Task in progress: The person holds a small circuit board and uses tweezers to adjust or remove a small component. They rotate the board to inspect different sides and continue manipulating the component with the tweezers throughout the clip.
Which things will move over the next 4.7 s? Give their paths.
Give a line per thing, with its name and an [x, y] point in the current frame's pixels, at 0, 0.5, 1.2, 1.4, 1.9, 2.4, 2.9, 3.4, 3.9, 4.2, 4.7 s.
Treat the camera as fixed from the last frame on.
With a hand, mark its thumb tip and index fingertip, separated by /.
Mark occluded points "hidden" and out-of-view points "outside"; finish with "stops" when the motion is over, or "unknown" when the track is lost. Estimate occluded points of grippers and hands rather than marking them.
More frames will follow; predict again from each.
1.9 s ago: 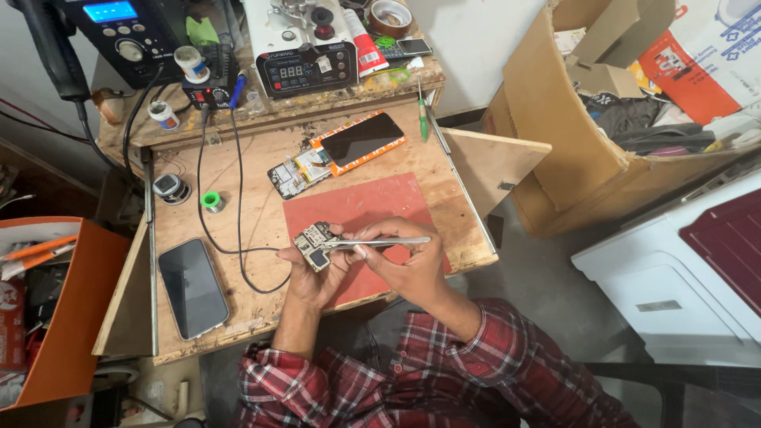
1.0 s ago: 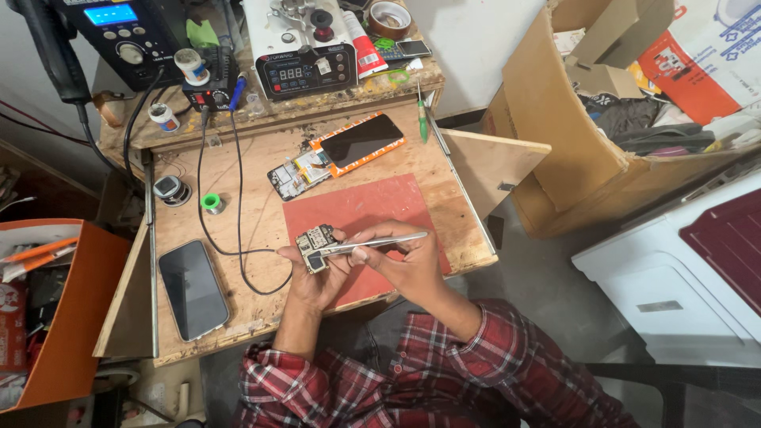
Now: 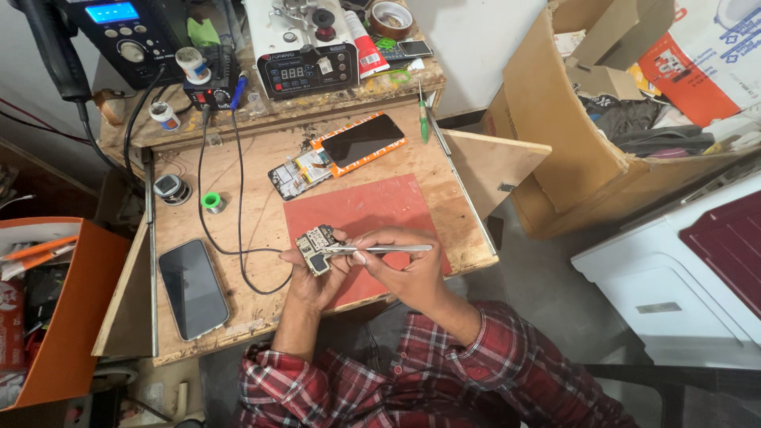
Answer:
metal tweezers: [380, 248] [377, 249] [382, 247] [381, 252] [383, 260] [377, 278] [381, 271] [379, 273] [379, 274] [380, 269] [383, 269]
left hand: [282, 257]/[338, 235] [283, 251]/[339, 237] [285, 253]/[338, 233] [289, 256]/[340, 234] [298, 261]/[336, 230] [296, 264]/[337, 232] [291, 262]/[342, 234] [288, 262]/[339, 234] [293, 265]/[343, 239] stops
right hand: [362, 254]/[361, 245] [359, 258]/[357, 245] [364, 251]/[362, 240] [360, 258]/[357, 247] [356, 263]/[352, 246] [352, 276]/[347, 265] [356, 266]/[353, 258] [354, 268]/[350, 262] [353, 269]/[350, 253] [356, 267]/[353, 248] [359, 269]/[358, 248]

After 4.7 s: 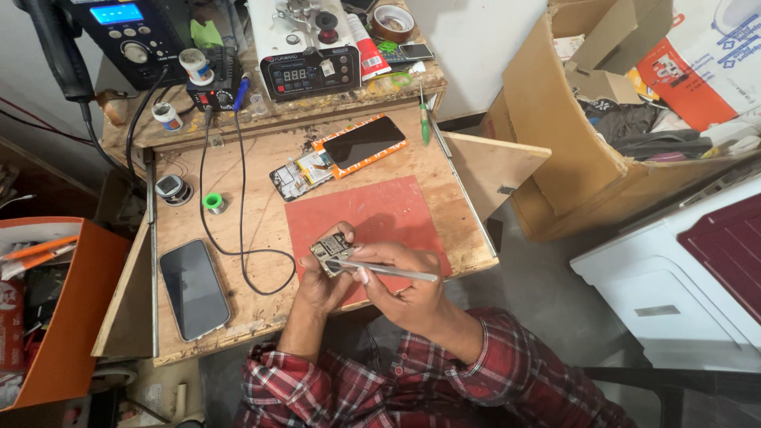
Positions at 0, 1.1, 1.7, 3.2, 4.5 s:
small circuit board: [333, 253] [332, 254] [330, 256] [328, 256] [346, 243]
metal tweezers: [385, 270] [391, 257] [389, 258] [397, 238] [410, 219]
left hand: [300, 262]/[348, 238] [293, 258]/[354, 242] [291, 259]/[354, 244] [290, 264]/[350, 243] [370, 259]/[337, 225]
right hand: [361, 270]/[360, 248] [367, 261]/[368, 246] [365, 261]/[366, 249] [382, 242]/[375, 231] [383, 226]/[394, 220]

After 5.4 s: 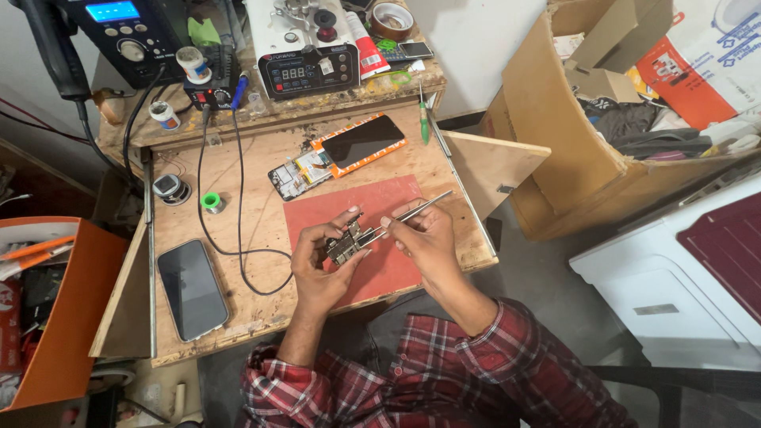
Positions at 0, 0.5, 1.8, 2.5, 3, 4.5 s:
metal tweezers: [405, 216] [405, 220] [405, 218] [405, 218] [411, 214] [393, 227]
left hand: [366, 249]/[338, 234] [365, 249]/[336, 232] [364, 248]/[338, 232] [365, 251]/[338, 233] [365, 251]/[335, 231] [319, 230]/[345, 207]

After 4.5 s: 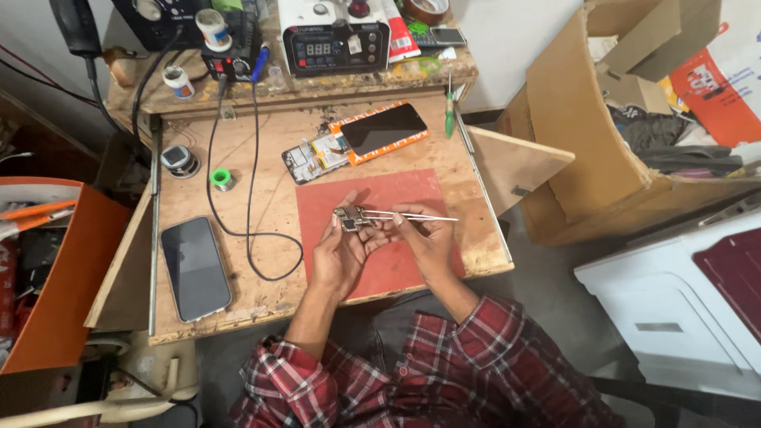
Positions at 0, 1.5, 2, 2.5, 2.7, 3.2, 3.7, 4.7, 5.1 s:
metal tweezers: [408, 216] [405, 226] [403, 236] [404, 234] [414, 221] [408, 224] [407, 227] [405, 222] [404, 219]
left hand: [332, 212]/[359, 191] [337, 210]/[369, 196] [337, 210]/[367, 199] [337, 211]/[369, 199] [339, 211]/[370, 197] [340, 210]/[371, 196] [346, 213]/[370, 195] [339, 210]/[375, 196] [340, 210]/[379, 197]
right hand: [398, 216]/[393, 208] [385, 227]/[383, 214] [382, 233]/[382, 221] [384, 232]/[382, 222] [396, 218]/[395, 209] [389, 224]/[387, 214] [385, 227]/[385, 214] [389, 223]/[382, 213] [392, 221]/[383, 214]

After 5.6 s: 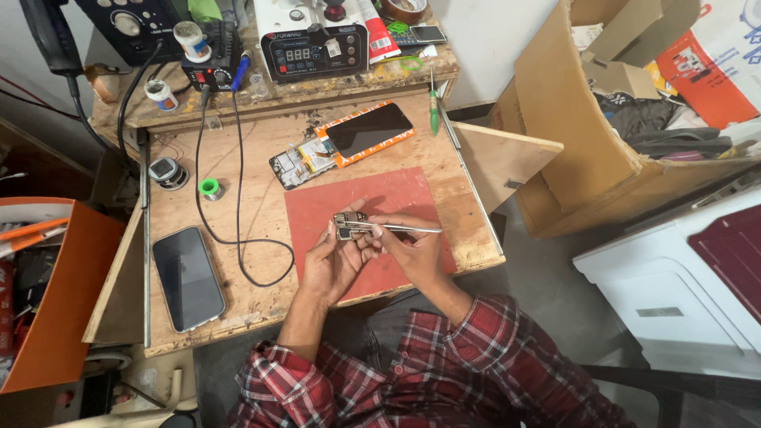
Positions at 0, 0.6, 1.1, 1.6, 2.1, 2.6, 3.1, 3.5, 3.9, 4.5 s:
metal tweezers: [396, 227] [398, 229] [394, 230] [398, 218] [411, 213] [407, 217] [401, 223] [398, 228] [393, 242] [401, 228]
right hand: [376, 229]/[372, 219] [377, 228]/[373, 219] [375, 231]/[371, 220] [388, 219]/[379, 214] [389, 217]/[390, 199] [385, 219]/[387, 210] [379, 225]/[379, 216] [377, 226]/[377, 216] [370, 238]/[370, 227] [378, 228]/[379, 217]

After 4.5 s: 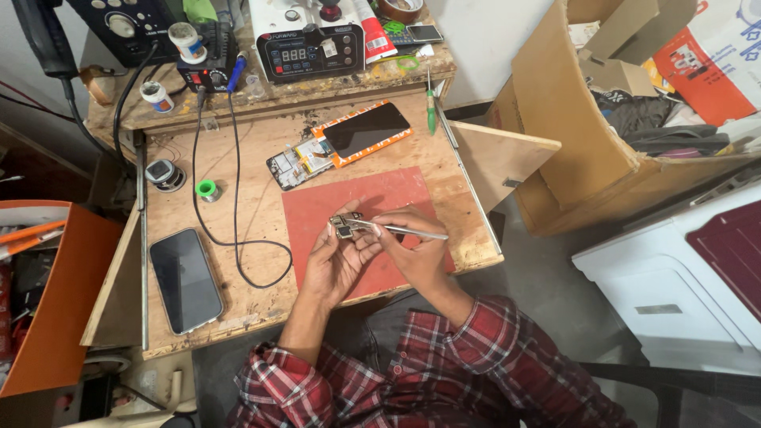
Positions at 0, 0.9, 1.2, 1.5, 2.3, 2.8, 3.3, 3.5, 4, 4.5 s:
metal tweezers: [400, 228] [398, 231] [395, 240] [395, 248] [400, 222] [404, 222] [401, 225] [399, 224] [401, 221] [401, 228]
right hand: [376, 228]/[377, 217] [373, 230]/[373, 219] [370, 237]/[369, 230] [368, 243]/[370, 237] [384, 224]/[382, 215] [383, 224]/[383, 215] [380, 227]/[378, 217] [378, 227]/[378, 217] [385, 225]/[381, 216] [380, 231]/[378, 222]

